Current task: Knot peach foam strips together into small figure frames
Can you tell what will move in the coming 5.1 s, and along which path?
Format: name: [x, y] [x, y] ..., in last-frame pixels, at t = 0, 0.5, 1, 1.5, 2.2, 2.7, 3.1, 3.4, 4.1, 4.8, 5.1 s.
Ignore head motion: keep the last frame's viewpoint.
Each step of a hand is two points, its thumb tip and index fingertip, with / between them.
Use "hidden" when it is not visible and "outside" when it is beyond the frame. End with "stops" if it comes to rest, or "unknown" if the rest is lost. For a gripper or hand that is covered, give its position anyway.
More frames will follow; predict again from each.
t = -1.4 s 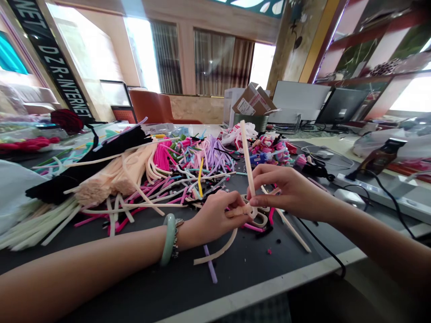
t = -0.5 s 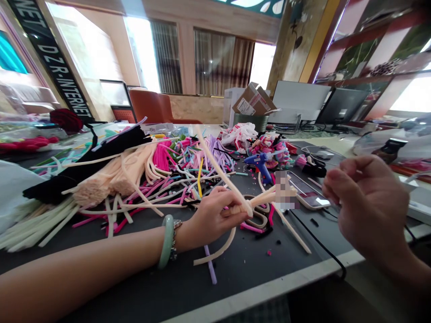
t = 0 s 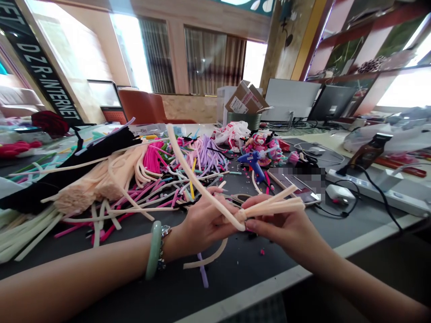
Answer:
knotted bundle of peach strips: [242, 216] [241, 217] [243, 218] [243, 219] [241, 221] [242, 220] [242, 218] [243, 218] [243, 216] [241, 209] [238, 191]
left hand: [238, 226]/[239, 219] [239, 227]/[240, 220] [239, 228]/[241, 219] [240, 227]/[239, 225] [236, 228]/[224, 219] [237, 225]/[239, 220] [237, 225]/[242, 216] [237, 224]/[245, 215] [239, 223]/[240, 211] [236, 219]/[239, 206] [235, 203]/[233, 191]
right hand: [246, 225]/[240, 218] [245, 221]/[241, 218] [246, 222]/[242, 220] [246, 223]/[243, 221] [246, 225]/[242, 223] [244, 224]/[240, 223] [244, 223]/[242, 221] [245, 222]/[243, 221] [246, 220]/[242, 219] [245, 212]/[241, 208] [240, 194]/[239, 189]

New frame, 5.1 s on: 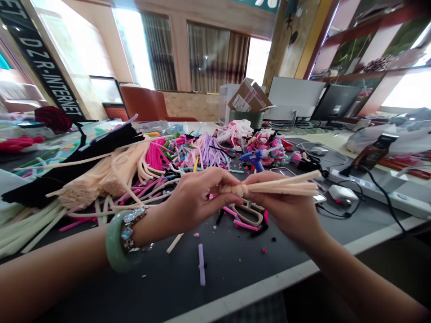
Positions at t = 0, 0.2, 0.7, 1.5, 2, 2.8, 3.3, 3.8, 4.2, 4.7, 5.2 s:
knotted bundle of peach strips: [243, 189] [241, 181] [233, 169] [230, 161] [226, 159] [228, 165] [228, 165] [230, 167] [229, 169] [229, 174] [233, 182]
left hand: [240, 201]/[238, 189] [240, 192]/[236, 181] [230, 179]/[232, 173] [231, 171]/[230, 167] [226, 164]/[223, 163] [219, 169]/[222, 170] [216, 172]/[218, 174] [227, 180]/[222, 177] [227, 177]/[222, 175] [220, 176]/[222, 176] [223, 183]/[226, 186]
right hand: [245, 192]/[244, 187] [244, 185]/[240, 184] [235, 173]/[232, 169] [225, 177]/[221, 177] [231, 180]/[236, 200] [227, 181]/[233, 204] [240, 200]/[225, 198] [226, 205]/[221, 199] [223, 203]/[220, 201] [239, 181]/[236, 180] [241, 181]/[240, 179]

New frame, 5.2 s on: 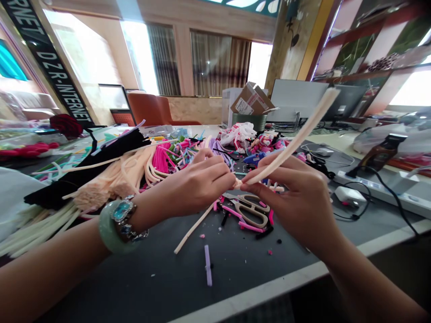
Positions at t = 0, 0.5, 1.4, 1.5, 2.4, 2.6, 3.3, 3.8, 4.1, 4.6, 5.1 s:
knotted bundle of peach strips: [238, 184] [243, 194] [247, 202] [247, 200] [237, 181] [238, 180] [237, 177] [248, 200] [245, 193] [248, 198] [249, 202]
left hand: [228, 184]/[231, 188] [230, 195]/[235, 198] [236, 206]/[244, 209] [235, 206]/[245, 205] [232, 184]/[234, 188] [233, 187]/[236, 184] [232, 183]/[247, 161] [243, 208]/[263, 186] [240, 203]/[256, 180] [242, 209]/[262, 182] [247, 209]/[255, 198]
right hand: [246, 183]/[245, 181] [246, 185]/[249, 184] [242, 191]/[239, 182] [243, 186]/[240, 166] [241, 183]/[248, 200] [241, 185]/[242, 196] [244, 207]/[255, 219] [274, 203]/[262, 194] unknown

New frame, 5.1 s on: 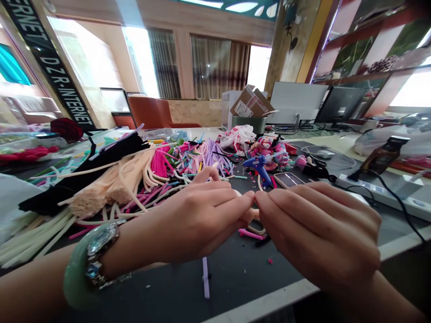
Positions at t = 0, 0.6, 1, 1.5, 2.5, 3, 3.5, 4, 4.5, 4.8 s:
knotted bundle of peach strips: [246, 212] [239, 195] [236, 187] [240, 194] [238, 193] [237, 196] [236, 197] [236, 195] stops
left hand: [244, 220]/[252, 208] [240, 203]/[237, 188] [239, 199]/[231, 188] [241, 199]/[234, 198] [243, 210]/[229, 194] [243, 208]/[235, 189] [236, 205]/[231, 202] [236, 203]/[231, 200] [236, 200]/[233, 192] [237, 200]/[235, 198]
right hand: [260, 208]/[268, 221] [339, 162]/[329, 172] [293, 169]/[289, 158] [246, 198]/[237, 204] [241, 199]/[235, 209] [242, 200]/[240, 212] [241, 202]/[239, 214] [235, 204]/[223, 200] [236, 202]/[224, 192] [235, 203]/[223, 200]

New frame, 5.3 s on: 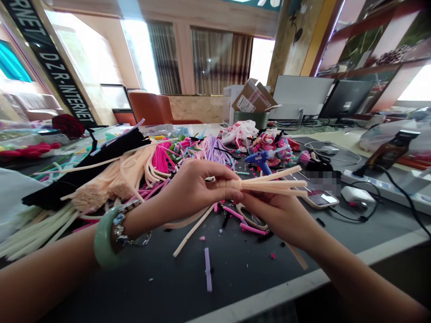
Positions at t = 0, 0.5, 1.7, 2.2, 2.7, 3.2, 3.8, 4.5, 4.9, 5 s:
left hand: [241, 194]/[240, 186] [235, 193]/[239, 187] [229, 193]/[231, 191] [228, 190]/[238, 181] [228, 189]/[232, 187] [232, 194]/[234, 188] [232, 197]/[236, 192] [233, 193]/[235, 190] stops
right hand: [238, 196]/[226, 190] [238, 195]/[228, 197] [239, 197]/[253, 220] [238, 194]/[253, 214] [238, 199]/[250, 217] [238, 200]/[251, 217] [235, 202]/[249, 222] [241, 190]/[254, 226] [248, 207]/[251, 226] [247, 209]/[252, 228]

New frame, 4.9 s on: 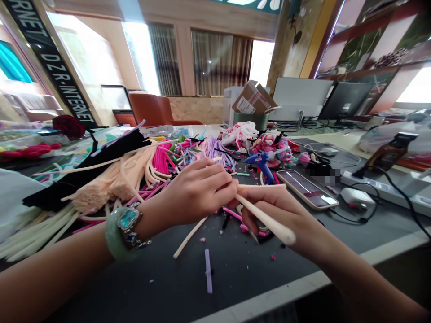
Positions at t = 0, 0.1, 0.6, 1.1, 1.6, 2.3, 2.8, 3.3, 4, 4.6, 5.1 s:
knotted bundle of peach strips: [238, 187] [238, 186] [237, 188] [235, 188] [226, 177] [215, 163] [203, 157] [207, 158] [213, 160] stops
beige-handled scissors: [255, 222] [255, 222] [255, 222] [255, 222] [255, 222] [249, 212] [250, 208] [265, 162] [245, 181] stops
left hand: [232, 193]/[234, 190] [232, 193]/[234, 191] [230, 191]/[233, 191] [229, 191]/[232, 189] [225, 179]/[224, 179] [219, 169]/[215, 172] [211, 154]/[209, 160] unknown
right hand: [249, 208]/[252, 227] [248, 210]/[253, 229] [246, 213]/[250, 225] [252, 198]/[262, 222] [261, 213]/[272, 218] [253, 219]/[258, 213] [250, 211]/[257, 225] [260, 181]/[259, 177] [245, 203]/[253, 181] [247, 192]/[253, 186] [248, 190]/[261, 191]

